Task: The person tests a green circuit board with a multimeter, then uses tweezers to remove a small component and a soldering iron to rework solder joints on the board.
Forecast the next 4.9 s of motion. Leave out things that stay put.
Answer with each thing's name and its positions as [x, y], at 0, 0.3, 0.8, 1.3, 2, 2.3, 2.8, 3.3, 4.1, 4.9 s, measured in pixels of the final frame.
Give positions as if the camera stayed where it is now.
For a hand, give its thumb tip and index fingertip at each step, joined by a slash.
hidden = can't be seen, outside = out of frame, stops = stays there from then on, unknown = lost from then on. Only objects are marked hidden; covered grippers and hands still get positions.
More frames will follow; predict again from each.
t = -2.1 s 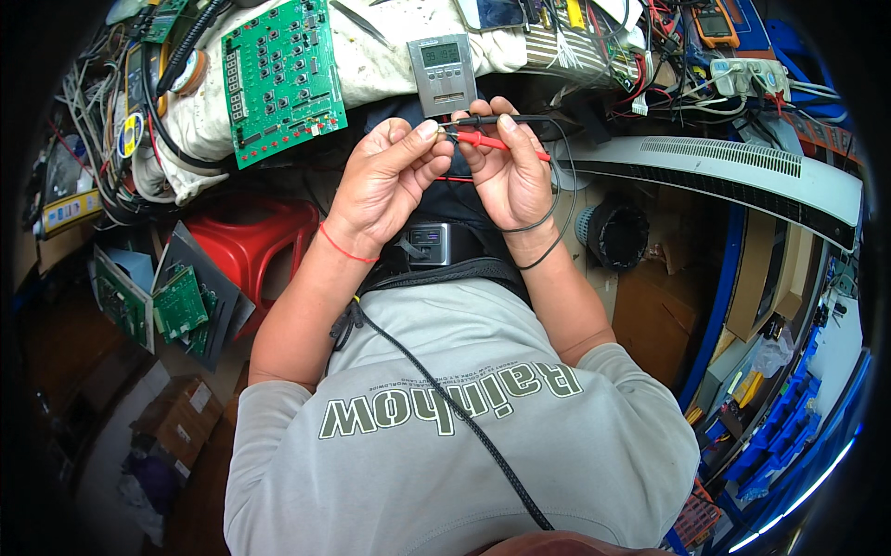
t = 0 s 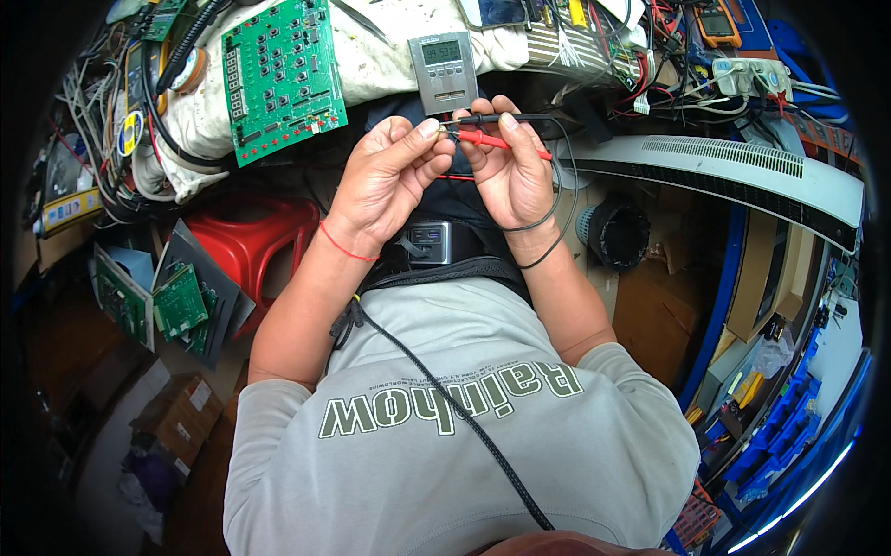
tiny electronic component: hidden hidden hidden hidden hidden hidden hidden [421, 110] [427, 120] [431, 127]
left hand: [422, 125]/[404, 136] [422, 125]/[404, 136] [411, 109]/[389, 120] [388, 11]/[370, 8] [349, 23]/[348, 18] [350, 40]/[347, 36] [350, 38]/[346, 30] [399, 108]/[404, 99] [405, 120]/[412, 113] [410, 123]/[408, 122]

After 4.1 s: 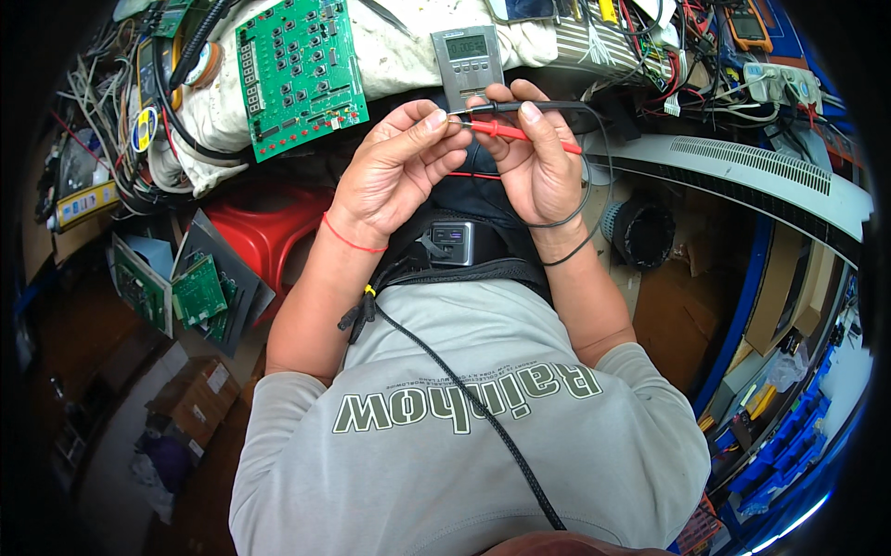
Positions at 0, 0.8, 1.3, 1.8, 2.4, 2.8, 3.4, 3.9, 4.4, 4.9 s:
red and black test probes: [512, 120] [517, 126] [516, 127] [515, 128] [516, 128] [515, 128] [516, 129] [516, 130] [574, 137] [523, 108]
right hand: [534, 109]/[512, 82] [532, 113]/[511, 91] [534, 114]/[510, 93] [534, 114]/[512, 93] [535, 112]/[511, 93] [535, 114]/[514, 93] [535, 115]/[512, 95] [535, 116]/[512, 96] [594, 102]/[571, 91] [492, 107]/[499, 92]

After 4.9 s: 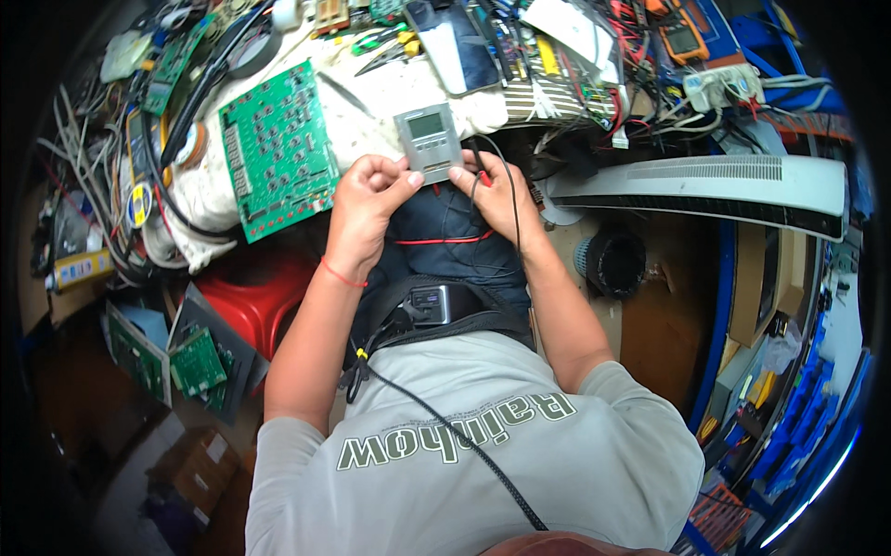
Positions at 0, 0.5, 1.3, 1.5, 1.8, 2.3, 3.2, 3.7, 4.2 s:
silver pocket multimeter: [430, 143] [544, 87] [571, 15] hidden hidden hidden hidden hidden hidden
red and black test probes: [482, 172] [593, 144] [620, 35] [611, 30] [597, 22] [567, 8] [560, 12] stops
tiny electronic component: hidden hidden hidden hidden hidden [287, 177] [314, 163] [336, 171] hidden
left hand: [418, 177]/[400, 174] [386, 194]/[364, 189] [343, 223]/[326, 220] [339, 224]/[320, 222] [314, 217]/[299, 218] [275, 182]/[267, 185] [300, 168]/[287, 174] [318, 190]/[309, 194] [244, 231]/[241, 224]
right hand: [454, 175]/[460, 158] [562, 126]/[552, 121] [596, 28]/[612, 38] [594, 2]/[605, 5] outside [571, 0]/outside [322, 168]/[317, 158] [341, 167]/[332, 167] [359, 154]/[353, 147]

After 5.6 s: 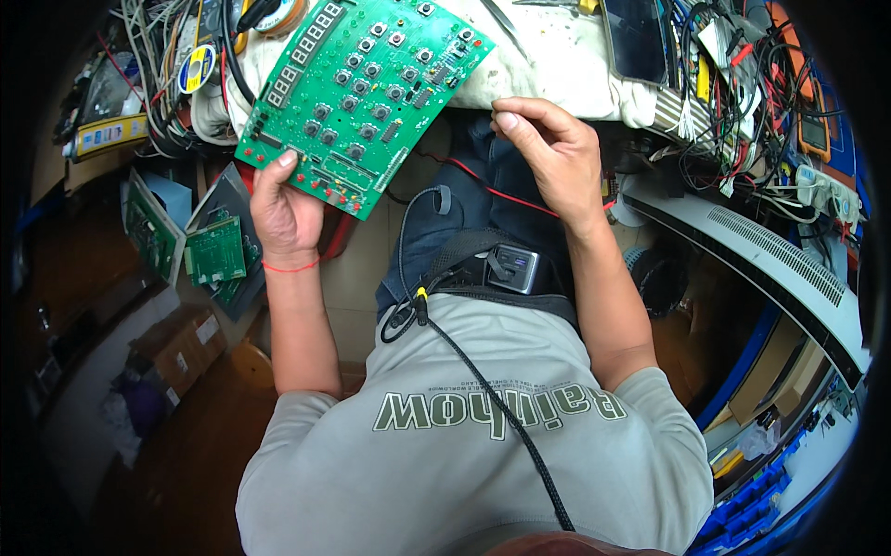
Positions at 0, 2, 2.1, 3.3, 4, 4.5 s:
green circuit board with buttons and displays: [362, 95] [367, 106] stops
tiny electronic component: [493, 114] [451, 86] [451, 86] [456, 87] [456, 87] hidden
left hand: [288, 153]/[286, 113] [300, 158]/[290, 115] [300, 158]/[290, 115] [309, 167]/[295, 122] stops
right hand: [502, 122]/[497, 103] [465, 92]/[469, 79] [465, 91]/[470, 79] [472, 93]/[474, 93] [471, 93]/[474, 91] unknown

